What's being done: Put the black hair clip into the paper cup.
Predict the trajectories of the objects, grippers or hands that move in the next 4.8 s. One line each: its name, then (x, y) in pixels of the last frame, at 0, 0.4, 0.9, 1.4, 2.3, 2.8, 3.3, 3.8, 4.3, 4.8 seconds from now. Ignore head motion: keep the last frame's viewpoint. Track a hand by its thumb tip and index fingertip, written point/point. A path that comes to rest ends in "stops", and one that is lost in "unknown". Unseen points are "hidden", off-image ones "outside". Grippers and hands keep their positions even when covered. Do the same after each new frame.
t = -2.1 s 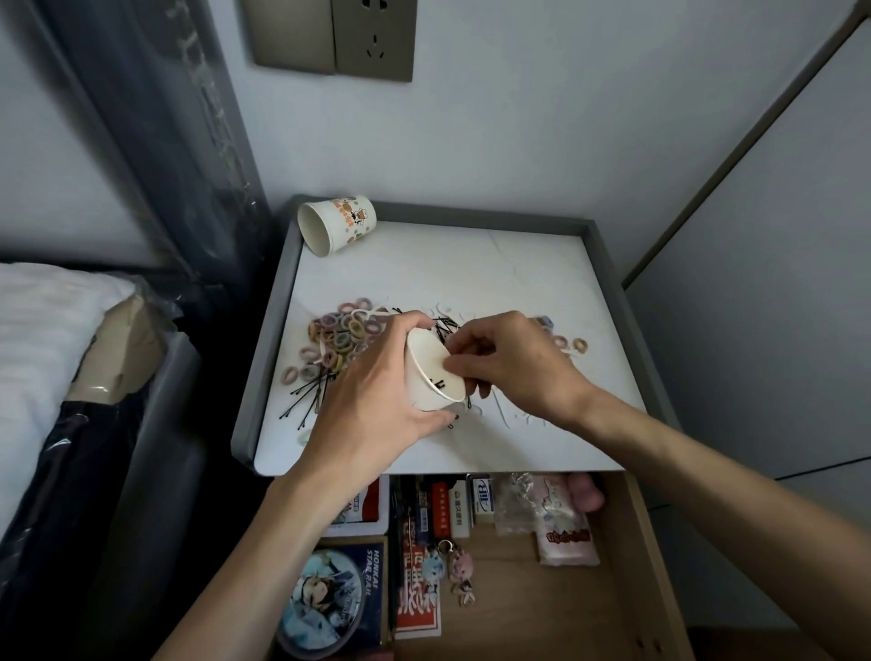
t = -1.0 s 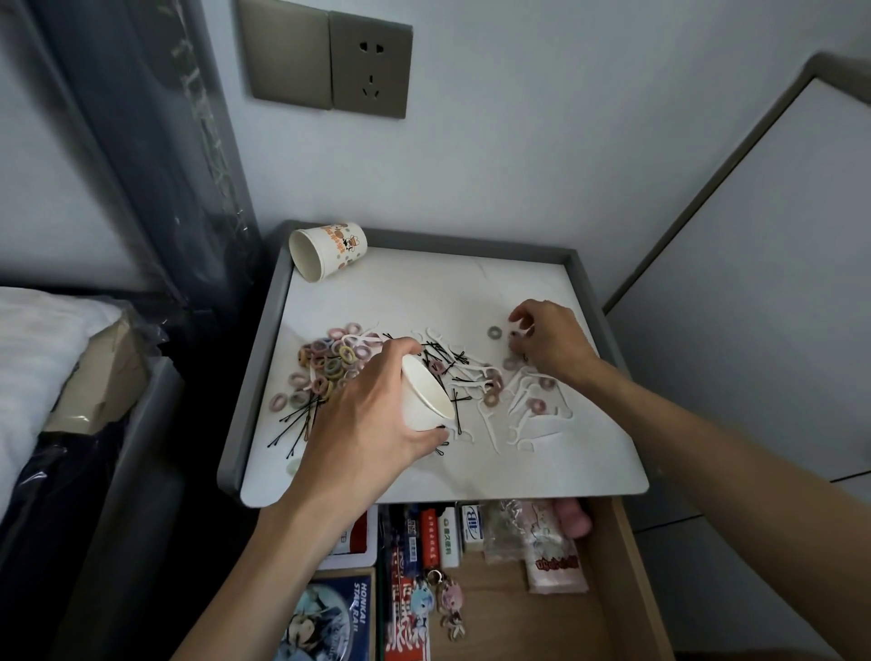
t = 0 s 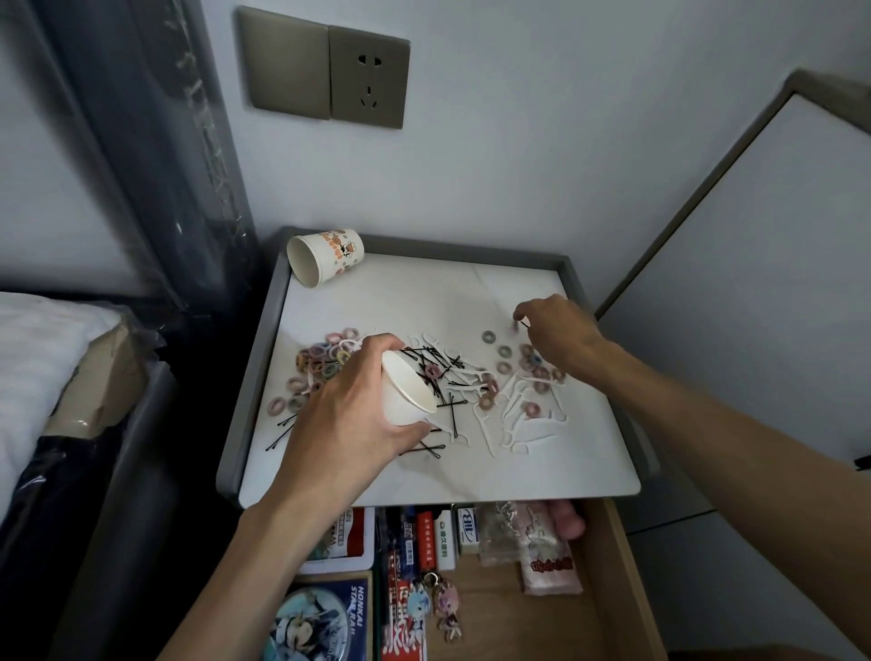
white paper cup: (406, 388) (403, 387) (399, 386) (401, 386) (396, 389) (393, 377) (394, 379) (383, 369) stops
black hair clip: (520, 323) (442, 338) (472, 325) hidden hidden hidden hidden hidden hidden hidden
small bunch of black hair clips: (438, 357) (438, 357) (438, 357) (438, 352) (393, 380) hidden hidden hidden hidden hidden
small bunch of black hair clips: hidden hidden (457, 380) (457, 380) (454, 376) (453, 375) (478, 356) (469, 331) (433, 348) (435, 332)
left hand: (440, 427)/(402, 344) (437, 426)/(400, 346) (432, 427)/(396, 347) (433, 427)/(396, 347) (430, 419)/(384, 333) (424, 416)/(381, 333) (426, 417)/(384, 332) (419, 403)/(369, 325) stops
right hand: (544, 324)/(523, 315) (443, 351)/(447, 345) (471, 334)/(476, 329) (459, 347)/(455, 347) (399, 382)/(383, 384) (457, 383)/(457, 373) (481, 362)/(485, 360) (467, 343)/(467, 338) (444, 354)/(439, 351) (450, 340)/(451, 341)

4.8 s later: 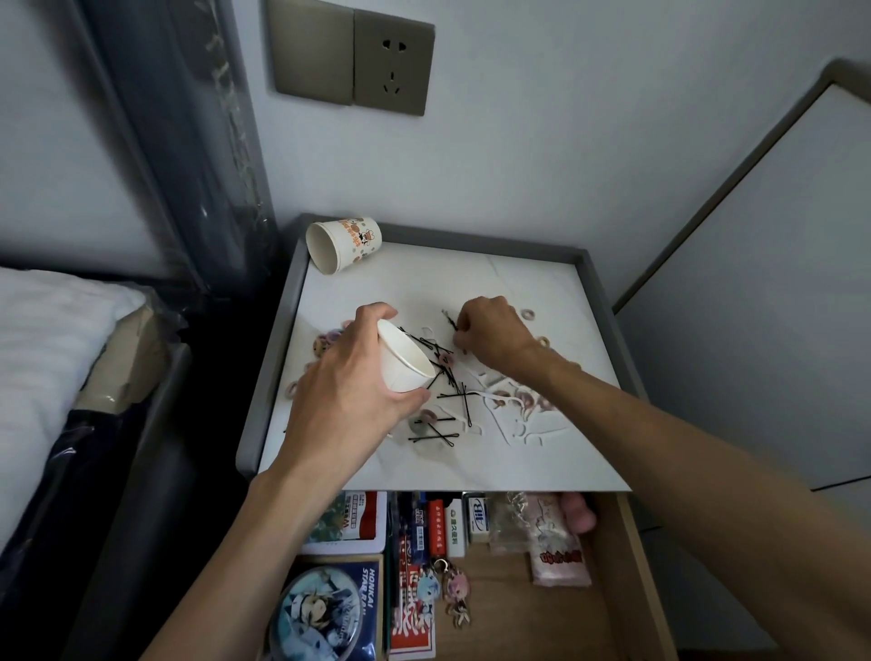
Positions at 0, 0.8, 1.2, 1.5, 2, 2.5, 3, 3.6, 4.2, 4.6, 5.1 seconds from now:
white paper cup: (403, 357) (398, 351) (400, 354) (397, 350) (390, 347) (392, 350) (395, 353) (384, 348) (379, 345) (369, 343) (372, 343)
small bunch of black hair clips: (448, 373) (448, 373) (448, 373) (448, 373) (449, 360) (456, 330) hidden hidden hidden hidden hidden
pair of black hair clips: (464, 398) (464, 398) (464, 398) (464, 398) (464, 398) (464, 398) (464, 398) (444, 398) (428, 391) (420, 389) (421, 320)
left hand: (433, 392)/(390, 314) (432, 386)/(386, 308) (431, 390)/(387, 311) (430, 384)/(386, 305) (428, 382)/(380, 304) (426, 387)/(380, 307) (430, 390)/(383, 307) (420, 384)/(374, 299) (419, 379)/(367, 297) (408, 377)/(355, 295) (410, 377)/(360, 294)
right hand: (465, 330)/(466, 331) (447, 331)/(445, 326) (444, 348)/(444, 344) (457, 346)/(463, 340) (480, 359)/(465, 354) (482, 323)/(468, 326) (453, 335)/(456, 340) (464, 389)/(460, 388) (441, 386)/(443, 383) (430, 387)/(427, 381) (434, 324)/(431, 332)

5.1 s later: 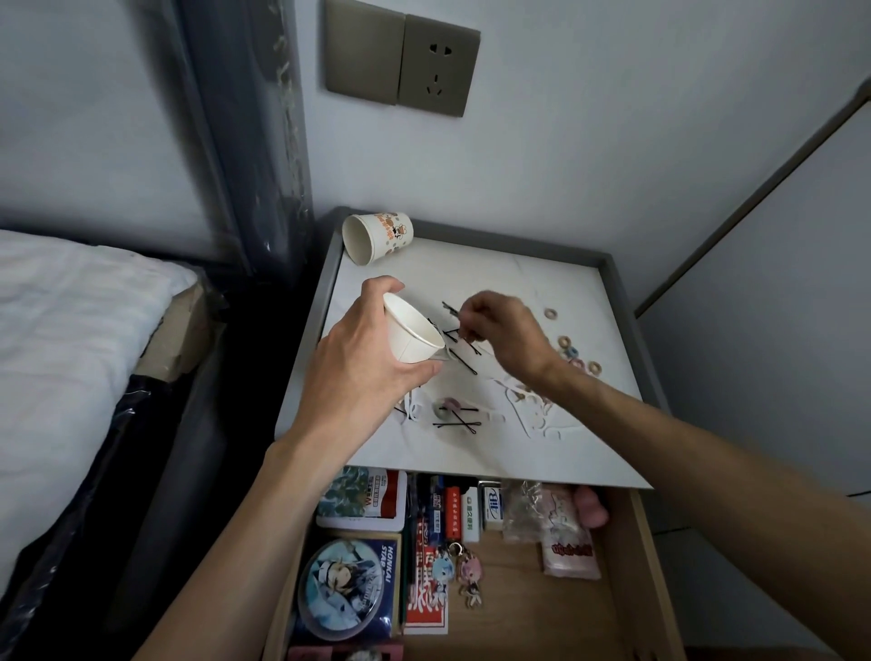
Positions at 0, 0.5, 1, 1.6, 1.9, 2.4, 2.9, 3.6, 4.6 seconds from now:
pair of black hair clips: (453, 311) (424, 335) hidden hidden hidden hidden hidden hidden hidden
pair of black hair clips: (456, 335) (456, 335) (448, 330) (467, 335) (465, 334) (474, 336) (428, 318) hidden hidden
black hair clip: (463, 361) (463, 361) (463, 361) (463, 361) (463, 361) (463, 361) (463, 361) (454, 354) (484, 349)
white dental floss pick: hidden hidden hidden hidden hidden hidden hidden (443, 347) (470, 349)
left hand: (445, 362)/(402, 282) (445, 361)/(400, 284) (440, 359)/(398, 281) (443, 357)/(398, 280) (444, 359)/(399, 281) (448, 363)/(405, 285) (456, 363)/(412, 282) (440, 350)/(381, 267) (451, 359)/(404, 276)
right hand: (464, 317)/(461, 323) (459, 287)/(452, 289) (451, 333)/(452, 330) (477, 334)/(475, 336) (472, 341)/(476, 338) (495, 330)/(494, 330) (444, 321)/(428, 327) (479, 351)/(474, 350) (503, 354)/(492, 353)

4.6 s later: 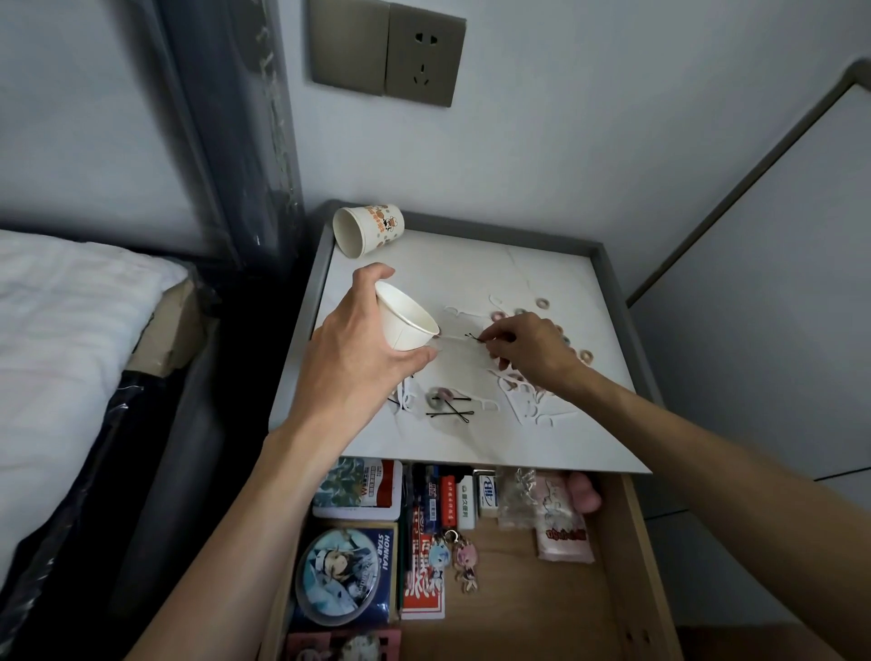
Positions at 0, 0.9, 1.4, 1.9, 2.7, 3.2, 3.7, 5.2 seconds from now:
white paper cup: (404, 318) (405, 317) (432, 352) (448, 369) (455, 371) (447, 371) (453, 371) (407, 324)
black hair clip: (476, 339) (490, 342) (471, 307) (468, 326) (480, 290) (452, 313) (439, 318) hidden
white dental floss pick: (460, 338) (468, 340) (472, 306) (478, 329) (466, 311) (455, 313) (457, 319) hidden
left hand: (441, 348)/(392, 267) (440, 350)/(392, 271) (451, 400)/(430, 318) (462, 419)/(457, 334) (468, 416)/(461, 331) (461, 415)/(453, 329) (469, 415)/(457, 328) (433, 360)/(394, 284)
right hand: (495, 343)/(484, 343) (516, 345)/(477, 332) (494, 303)/(465, 302) (482, 317)/(464, 320) (488, 294)/(469, 293) (465, 307)/(460, 309) (449, 312)/(445, 314) (454, 402)/(464, 397)

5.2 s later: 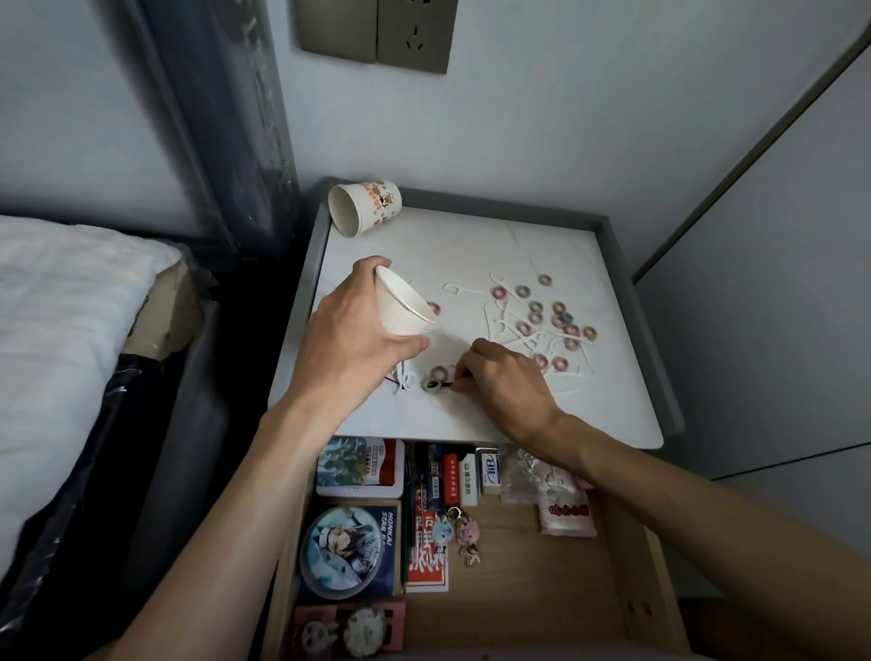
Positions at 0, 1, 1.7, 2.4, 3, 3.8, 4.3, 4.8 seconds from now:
white paper cup: (403, 301) (359, 284) (299, 260) (283, 251) (291, 252) (301, 252) stops
bunch of three black hair clips: (442, 384) (367, 293) hidden hidden hidden hidden hidden hidden
left hand: (430, 338)/(389, 261) (396, 328)/(353, 255) (345, 294)/(289, 235) (329, 284)/(271, 228) (341, 283)/(282, 230) (351, 282)/(294, 230) stops
right hand: (455, 381)/(464, 376) (431, 256)/(417, 256) (433, 320)/(438, 314) (398, 288)/(393, 282) (368, 328)/(369, 293) (424, 356)/(425, 350) (409, 352)/(397, 338) (437, 312)/(433, 307)

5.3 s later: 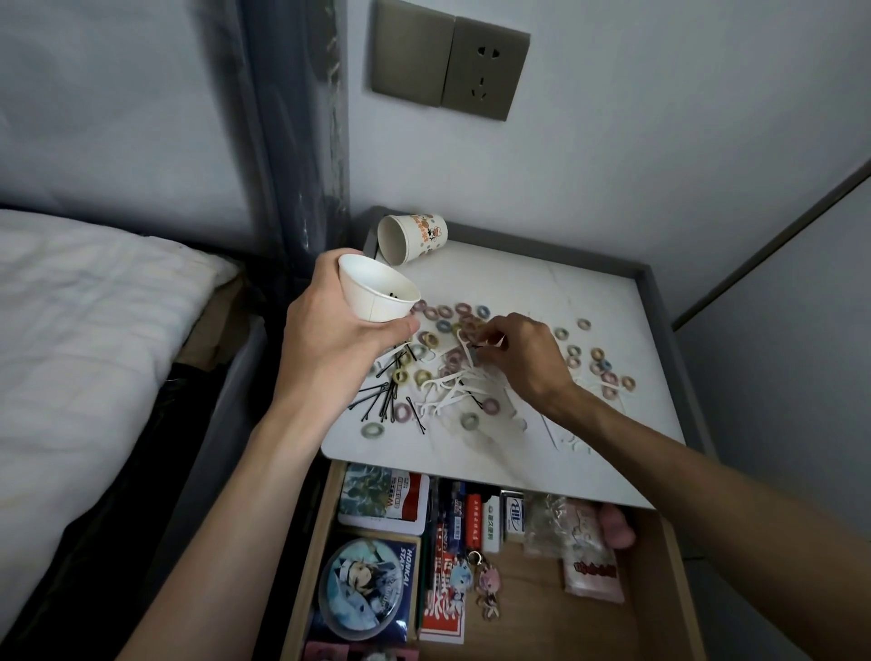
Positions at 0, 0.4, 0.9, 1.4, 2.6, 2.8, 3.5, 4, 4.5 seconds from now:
white paper cup: (377, 288) (375, 288) (376, 288) (373, 288) (364, 285) (363, 286) (352, 294) (362, 304) (320, 281)
black hair clip: (476, 402) (476, 402) (469, 390) (475, 379) hidden hidden (457, 320) hidden hidden
black hair clip: (415, 416) (415, 416) (415, 416) (415, 416) (408, 408) (412, 410) (453, 325) hidden hidden
left hand: (417, 323)/(369, 265) (416, 324)/(368, 265) (419, 324)/(370, 265) (415, 323)/(364, 261) (405, 320)/(353, 261) (405, 320)/(353, 261) (392, 331)/(343, 271) (393, 347)/(352, 277) (358, 317)/(304, 255)
right hand: (482, 353)/(480, 344) (493, 337)/(493, 335) (476, 397)/(474, 392) (504, 386)/(493, 383) (407, 412)/(424, 415) (425, 407)/(433, 407) (470, 322)/(456, 320) (393, 280)/(381, 277) (370, 397)/(365, 388)

